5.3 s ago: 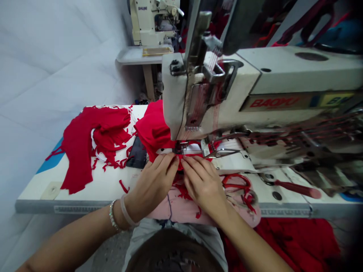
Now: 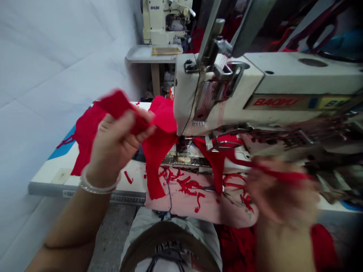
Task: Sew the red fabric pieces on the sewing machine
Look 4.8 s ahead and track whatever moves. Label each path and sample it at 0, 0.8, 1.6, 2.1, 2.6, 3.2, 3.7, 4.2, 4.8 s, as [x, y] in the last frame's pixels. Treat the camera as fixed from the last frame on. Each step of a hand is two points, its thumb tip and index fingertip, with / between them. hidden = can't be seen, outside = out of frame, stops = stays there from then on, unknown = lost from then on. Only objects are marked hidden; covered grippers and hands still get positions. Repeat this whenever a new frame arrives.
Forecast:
left hand: [141, 118]/[147, 117] [176, 166]/[182, 153] [172, 162]/[181, 155] [166, 154]/[163, 148] unknown
right hand: [282, 179]/[231, 158] [189, 169]/[183, 157] [189, 159]/[182, 151] [199, 170]/[192, 162] [231, 165]/[234, 163] [195, 169]/[190, 157] [187, 168]/[185, 157] [189, 167]/[185, 156] [189, 160]/[184, 151]

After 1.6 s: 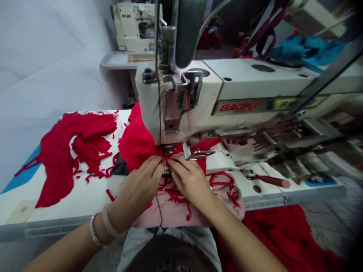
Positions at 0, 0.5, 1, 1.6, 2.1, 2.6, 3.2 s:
red fabric piece: [138, 142] [138, 134] [137, 137] stops
left hand: [156, 174]/[165, 164] [149, 166]/[145, 160] unknown
right hand: [173, 168]/[166, 160] [184, 178]/[176, 171] [212, 169]/[215, 167] [181, 177]/[174, 166] [172, 178]/[169, 166] [174, 176]/[169, 165] [174, 169]/[168, 159]

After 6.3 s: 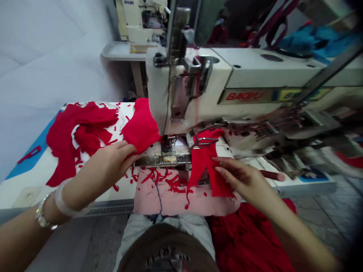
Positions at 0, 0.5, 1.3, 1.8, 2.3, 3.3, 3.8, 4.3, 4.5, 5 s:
red fabric piece: [142, 130] [142, 132] [140, 128] [140, 127] [140, 127] [144, 128] [141, 119] [140, 117] [138, 117] [141, 119]
left hand: [140, 155]/[136, 158] [137, 177]/[120, 180] [163, 160]/[170, 154] [161, 165]/[167, 153] [159, 166]/[167, 153] [158, 161]/[166, 153] [151, 151]/[155, 144] [90, 138]/[90, 137] [130, 131]/[132, 131] [161, 166]/[167, 153]
right hand: [216, 164]/[212, 159] [211, 165]/[205, 159] [176, 164]/[170, 155] [176, 168]/[171, 155] [178, 165]/[171, 154] [174, 158]/[168, 151] [189, 159]/[191, 152] [239, 157]/[245, 152] [167, 165]/[161, 161] [174, 165]/[167, 154]

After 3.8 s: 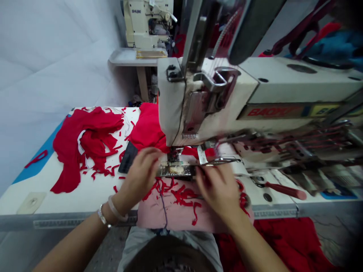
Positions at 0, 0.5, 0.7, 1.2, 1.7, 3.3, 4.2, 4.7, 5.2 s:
red fabric piece: [68, 139] [68, 139] [68, 139] [68, 139] [68, 139] [85, 127] [153, 109] [149, 139] [155, 147]
left hand: [157, 162]/[161, 154] [95, 149]/[95, 146] [137, 145]/[138, 144] [167, 178]/[174, 164] [165, 177]/[174, 163] [101, 109]/[99, 109] [143, 107]/[146, 105] [148, 181]/[130, 185] unknown
right hand: [198, 172]/[199, 164] [258, 176]/[265, 171] [174, 178]/[167, 173] [181, 178]/[174, 165] [182, 178]/[174, 166] [204, 143]/[206, 150] unknown

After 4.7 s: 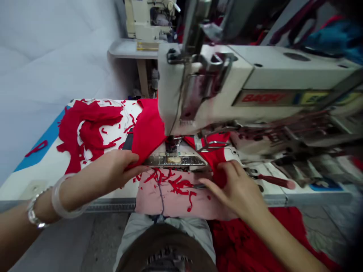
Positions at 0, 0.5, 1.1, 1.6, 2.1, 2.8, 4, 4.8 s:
red fabric piece: [149, 130] [153, 134] [149, 127] [149, 126] [149, 127] [152, 127] [148, 131] [144, 118]
right hand: [207, 173]/[216, 168] [287, 187]/[269, 182] [185, 167]/[179, 158] [182, 167]/[174, 157] [179, 166]/[174, 156] [178, 159]/[172, 152] [232, 162]/[234, 159] [182, 168]/[176, 159]

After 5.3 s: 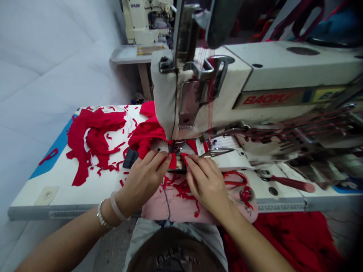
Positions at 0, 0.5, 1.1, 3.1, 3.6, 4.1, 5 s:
red fabric piece: [79, 133] [79, 133] [79, 133] [113, 93] [129, 110] [152, 133] [153, 145]
left hand: [164, 166]/[172, 158] [167, 169]/[175, 160] [166, 170]/[176, 160] [111, 71]/[107, 74] unknown

